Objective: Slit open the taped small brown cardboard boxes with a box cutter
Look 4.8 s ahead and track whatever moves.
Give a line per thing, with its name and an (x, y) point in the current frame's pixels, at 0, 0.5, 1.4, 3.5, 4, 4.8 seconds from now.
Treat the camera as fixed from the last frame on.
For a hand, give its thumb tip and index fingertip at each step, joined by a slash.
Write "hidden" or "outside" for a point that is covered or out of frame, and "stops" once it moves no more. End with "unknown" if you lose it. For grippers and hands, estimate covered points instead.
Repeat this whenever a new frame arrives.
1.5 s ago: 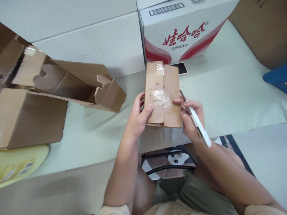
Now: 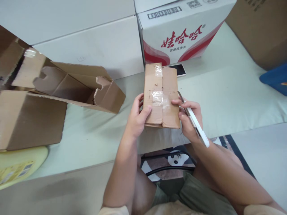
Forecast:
small taped brown cardboard box: (161, 96) (160, 95) (162, 92) (179, 136) (178, 127) (181, 136)
white box cutter: (195, 122) (193, 120) (192, 123) (232, 110) (231, 108) (224, 109)
left hand: (152, 105)/(146, 94) (151, 103)/(146, 95) (169, 127)/(156, 91) unknown
right hand: (178, 114)/(181, 108) (171, 122)/(177, 106) (168, 127)/(175, 109) (223, 103)/(206, 100) (220, 97)/(209, 98) (213, 101)/(201, 99)

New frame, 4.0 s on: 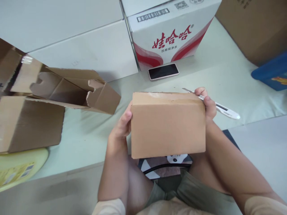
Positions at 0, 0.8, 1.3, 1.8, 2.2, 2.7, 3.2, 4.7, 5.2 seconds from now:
small taped brown cardboard box: (169, 125) (171, 134) (168, 134) (171, 132) (170, 126) (158, 102) (149, 97) (145, 91) (143, 92)
white box cutter: (216, 106) (209, 107) (206, 108) (208, 105) (213, 105) (211, 104) (210, 111) (184, 110) (182, 111)
right hand: (205, 96)/(197, 96) (198, 100)/(190, 98) (193, 102)/(186, 100) (198, 98)/(191, 97) (196, 94)/(200, 95) (198, 89)/(199, 89) (199, 98)/(196, 97) (167, 109)/(182, 97) (166, 106)/(179, 101)

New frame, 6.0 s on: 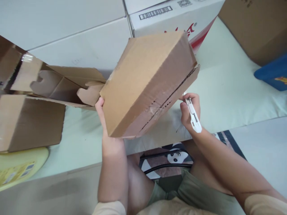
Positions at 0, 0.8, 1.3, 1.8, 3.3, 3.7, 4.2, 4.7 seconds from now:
small taped brown cardboard box: (149, 85) (158, 91) (157, 89) (158, 81) (161, 83) stops
white box cutter: (192, 113) (197, 111) (189, 110) (225, 123) (211, 108) (213, 113) (197, 120) (196, 120)
left hand: (102, 94)/(114, 93) (125, 91)/(131, 92) (127, 93)/(133, 94) (124, 96)/(135, 97) (127, 93)/(138, 94) (129, 93)/(139, 93) (130, 93)/(139, 93) (132, 94)/(140, 93)
right hand: (180, 103)/(184, 100) (185, 104)/(193, 101) (177, 106)/(182, 104) (216, 118)/(206, 108) (198, 98)/(193, 100) (198, 101)/(191, 102) (181, 108)/(182, 106) (180, 107)/(182, 106)

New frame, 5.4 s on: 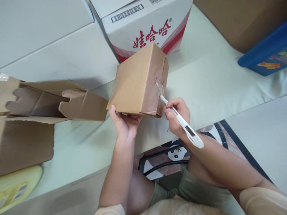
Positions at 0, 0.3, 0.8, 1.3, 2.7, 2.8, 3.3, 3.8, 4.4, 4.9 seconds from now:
small taped brown cardboard box: (139, 81) (140, 80) (146, 83) stops
right hand: (164, 110)/(165, 110) (170, 108)/(171, 108) (169, 107)/(170, 106) (166, 109)/(169, 107) (164, 109)/(167, 108) (164, 109)/(168, 108) (163, 110)/(166, 109) (163, 110)/(166, 110) stops

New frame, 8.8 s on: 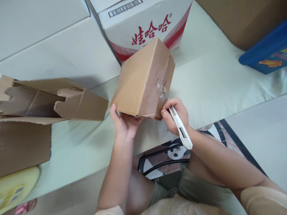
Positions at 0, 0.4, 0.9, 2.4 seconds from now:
white box cutter: (177, 121) (178, 121) (180, 121) (196, 105)
right hand: (162, 111)/(164, 110) (162, 111)/(165, 111) (164, 110)/(166, 110) (177, 90)/(182, 93)

